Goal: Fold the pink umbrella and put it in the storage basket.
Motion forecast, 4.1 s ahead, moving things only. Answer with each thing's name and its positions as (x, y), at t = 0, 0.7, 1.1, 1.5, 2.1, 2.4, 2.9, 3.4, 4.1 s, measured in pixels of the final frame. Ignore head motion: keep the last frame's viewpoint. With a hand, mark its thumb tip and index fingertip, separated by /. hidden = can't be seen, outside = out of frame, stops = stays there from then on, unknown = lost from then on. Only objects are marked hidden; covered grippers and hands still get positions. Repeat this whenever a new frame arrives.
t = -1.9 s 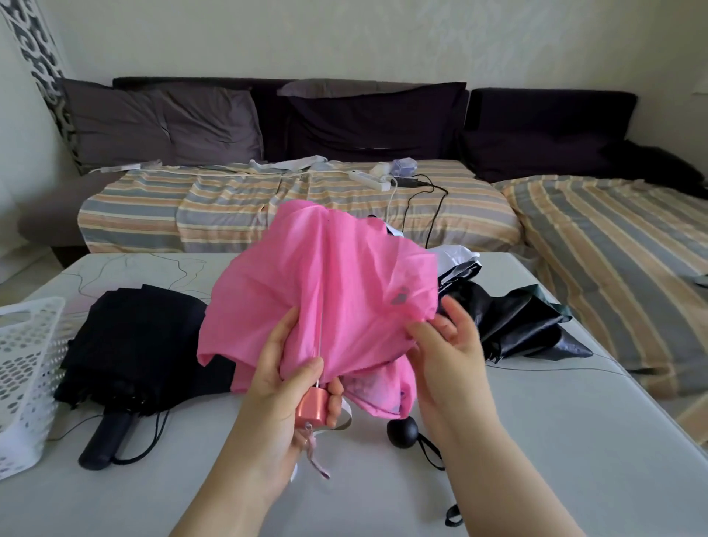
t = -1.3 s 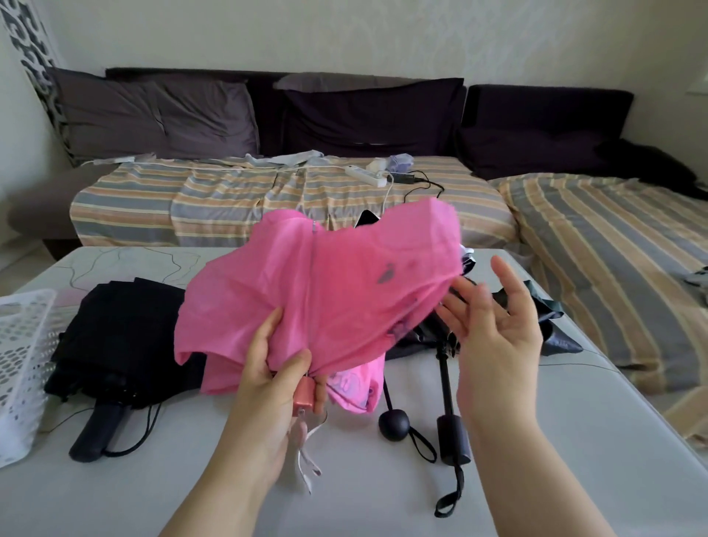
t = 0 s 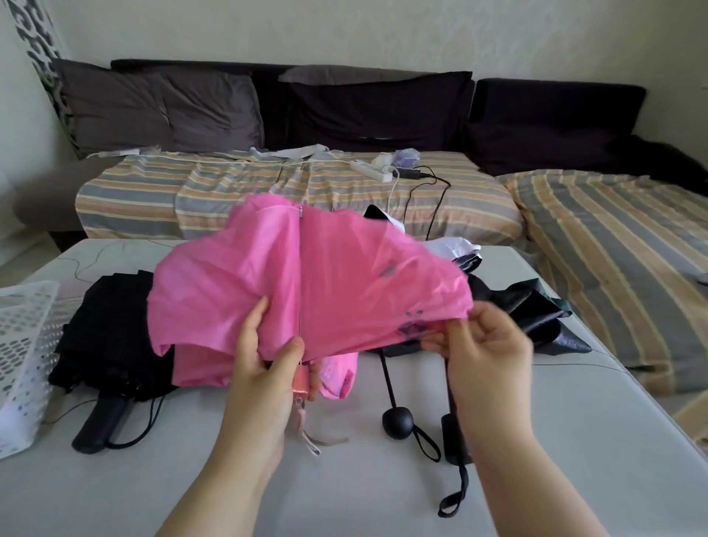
pink folding umbrella: (304, 290) (307, 286) (307, 277) (325, 288) (318, 283) (290, 281) (335, 284) (340, 285) (317, 307)
left hand: (302, 339)/(282, 291) (310, 343)/(279, 288) (313, 350)/(294, 292) (312, 349)/(288, 283) (312, 344)/(284, 281) (311, 350)/(290, 280) (346, 387)/(312, 284) (322, 356)/(300, 283) (304, 340)/(286, 293)
right hand: (447, 310)/(437, 316) (440, 308)/(444, 309) (436, 301)/(420, 299) (479, 277)/(453, 281) (452, 299)/(436, 311) (446, 331)/(480, 287) (399, 183)/(390, 187) (424, 185)/(436, 176) (415, 315)/(400, 320)

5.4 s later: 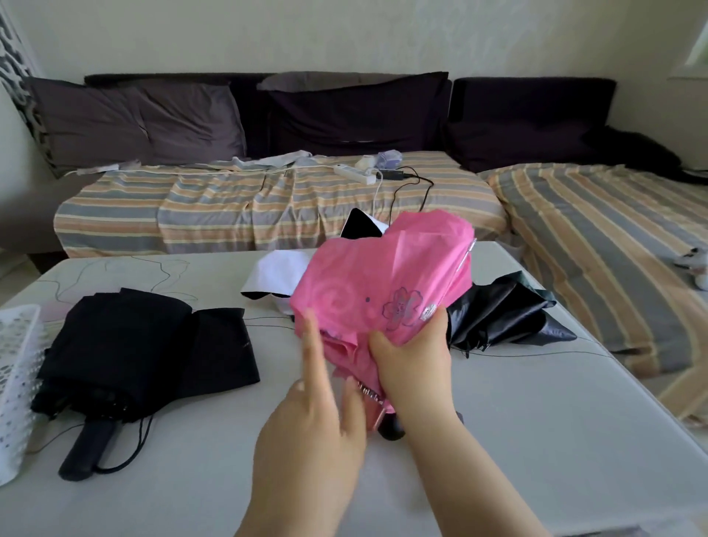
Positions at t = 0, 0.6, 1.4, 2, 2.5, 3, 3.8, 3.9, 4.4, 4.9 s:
pink folding umbrella: (382, 299) (360, 290) (315, 293) (329, 312) (318, 319) (319, 311) (314, 282) (319, 281) (323, 288) (335, 290)
left hand: (365, 384)/(313, 311) (335, 341)/(328, 316) (276, 336)/(278, 334) (292, 341)/(296, 348) (286, 350)/(290, 349) (300, 349)/(296, 335) (286, 333)/(287, 317) (287, 333)/(287, 317) (278, 340)/(271, 315) (302, 340)/(298, 317)
right hand: (372, 336)/(405, 305) (384, 312)/(384, 282) (401, 344)/(402, 303) (423, 318)/(417, 326) (423, 307)/(405, 305) (372, 336)/(396, 312) (415, 325)/(413, 304) (418, 322)/(410, 314) (412, 330)/(400, 331) (452, 322)/(458, 304)

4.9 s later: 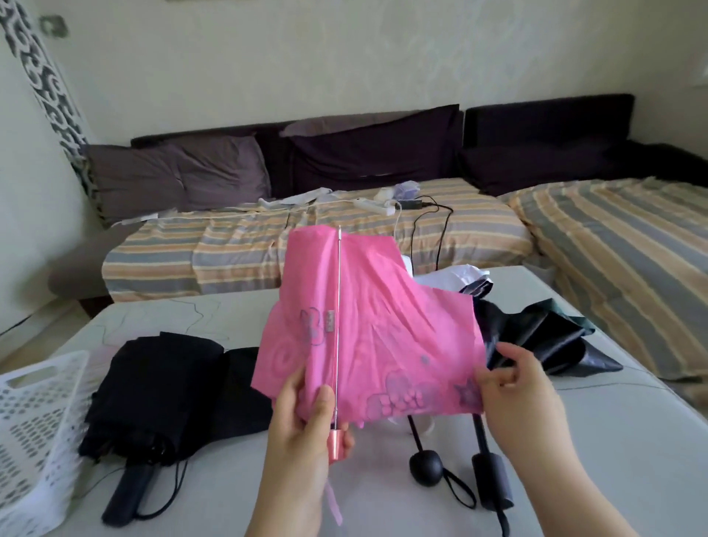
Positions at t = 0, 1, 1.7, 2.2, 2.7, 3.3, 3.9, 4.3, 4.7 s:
pink folding umbrella: (360, 332) (429, 379) (323, 333) hidden hidden (329, 340) (365, 347) (370, 363) (402, 337)
left hand: (330, 385)/(324, 362) (389, 438)/(365, 371) (293, 375)/(275, 335) unknown
right hand: (481, 360)/(486, 341) (473, 301)/(492, 287) (415, 354)/(400, 371) unknown

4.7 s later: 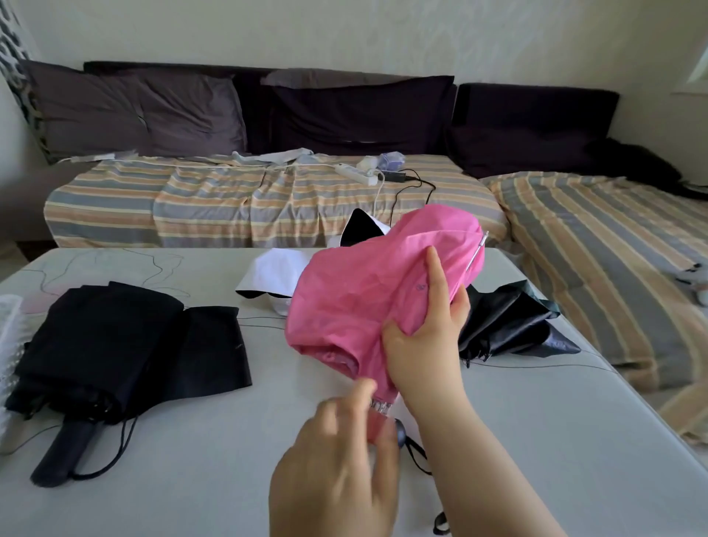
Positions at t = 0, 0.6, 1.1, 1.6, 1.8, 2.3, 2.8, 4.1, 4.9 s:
pink folding umbrella: (382, 301) (363, 301) (325, 295) (316, 302) (328, 300) (299, 305) (319, 305) (346, 303) (320, 316)
left hand: (409, 426)/(401, 389) (336, 356)/(354, 342) (308, 339)/(300, 335) (301, 359)/(302, 340) (305, 361)/(304, 340) (276, 351)/(273, 359) (285, 354)/(284, 357) (286, 337)/(250, 295) (280, 342)/(308, 325)
right hand: (394, 327)/(423, 242) (360, 313)/(432, 248) (399, 313)/(390, 327) (359, 339)/(393, 281) (414, 322)/(411, 317) (379, 334)/(377, 349) (401, 324)/(394, 316) (387, 317)/(347, 325) (360, 327)/(339, 317)

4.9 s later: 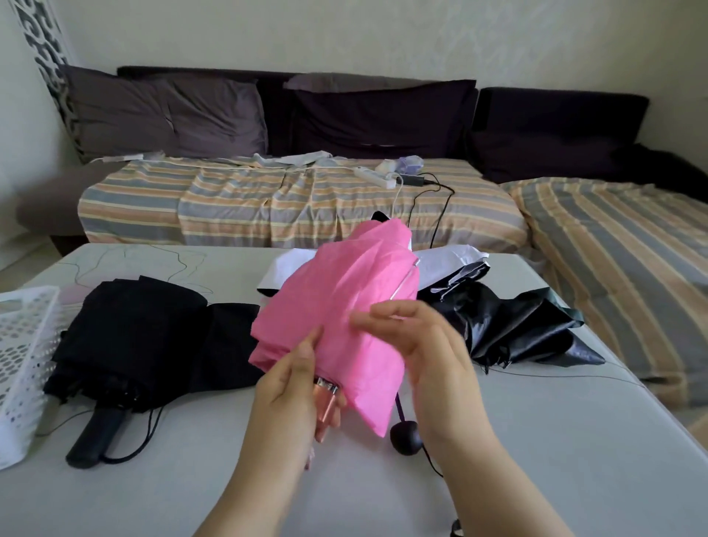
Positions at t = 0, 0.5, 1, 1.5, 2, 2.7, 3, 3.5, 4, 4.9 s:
pink folding umbrella: (345, 316) (398, 301) (384, 291) (359, 292) (366, 307) (365, 313) (359, 330) (361, 336) (358, 339) (341, 304)
left hand: (305, 340)/(332, 324) (407, 367)/(384, 342) (376, 363)/(380, 368) (321, 341)/(333, 366) (322, 353)/(333, 380) (299, 350)/(307, 372) (300, 360)/(311, 374) (298, 360)/(300, 386) (293, 366)/(294, 392) (291, 348)/(299, 369)
right hand: (385, 328)/(364, 317) (403, 318)/(420, 300) (370, 302)/(400, 271) (448, 309)/(449, 331) (422, 318)/(460, 258) (469, 329)/(471, 325) (442, 368)/(425, 344) (440, 350)/(415, 291) (435, 397)/(400, 300) (486, 316)/(462, 339)

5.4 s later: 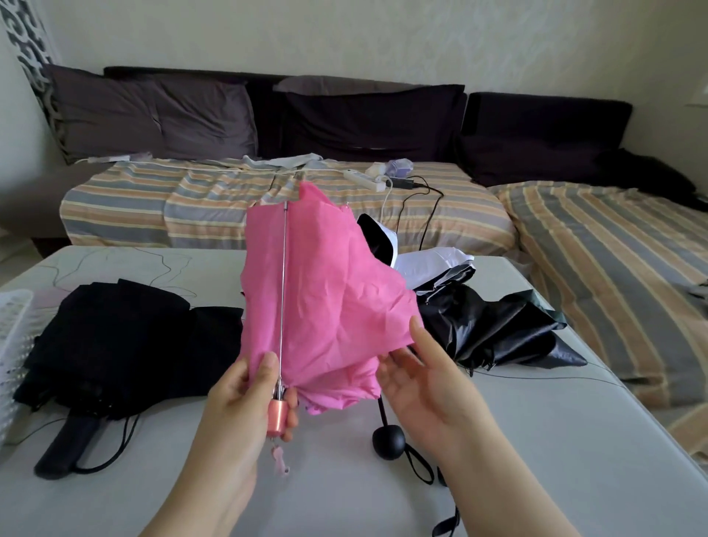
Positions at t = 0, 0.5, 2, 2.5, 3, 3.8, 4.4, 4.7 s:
pink folding umbrella: (319, 301) (345, 307) (345, 311) (329, 298) (349, 321) (376, 318) (392, 324) (384, 319)
left hand: (273, 353)/(282, 377) (296, 365)/(305, 382) (293, 360)/(301, 382) unknown
right hand: (403, 323)/(382, 329) (408, 328)/(437, 325) (450, 318)/(414, 338) (292, 352)/(285, 284) (313, 331)/(302, 258) (369, 320)/(413, 259) (391, 336)/(419, 331) (366, 337)/(398, 325)

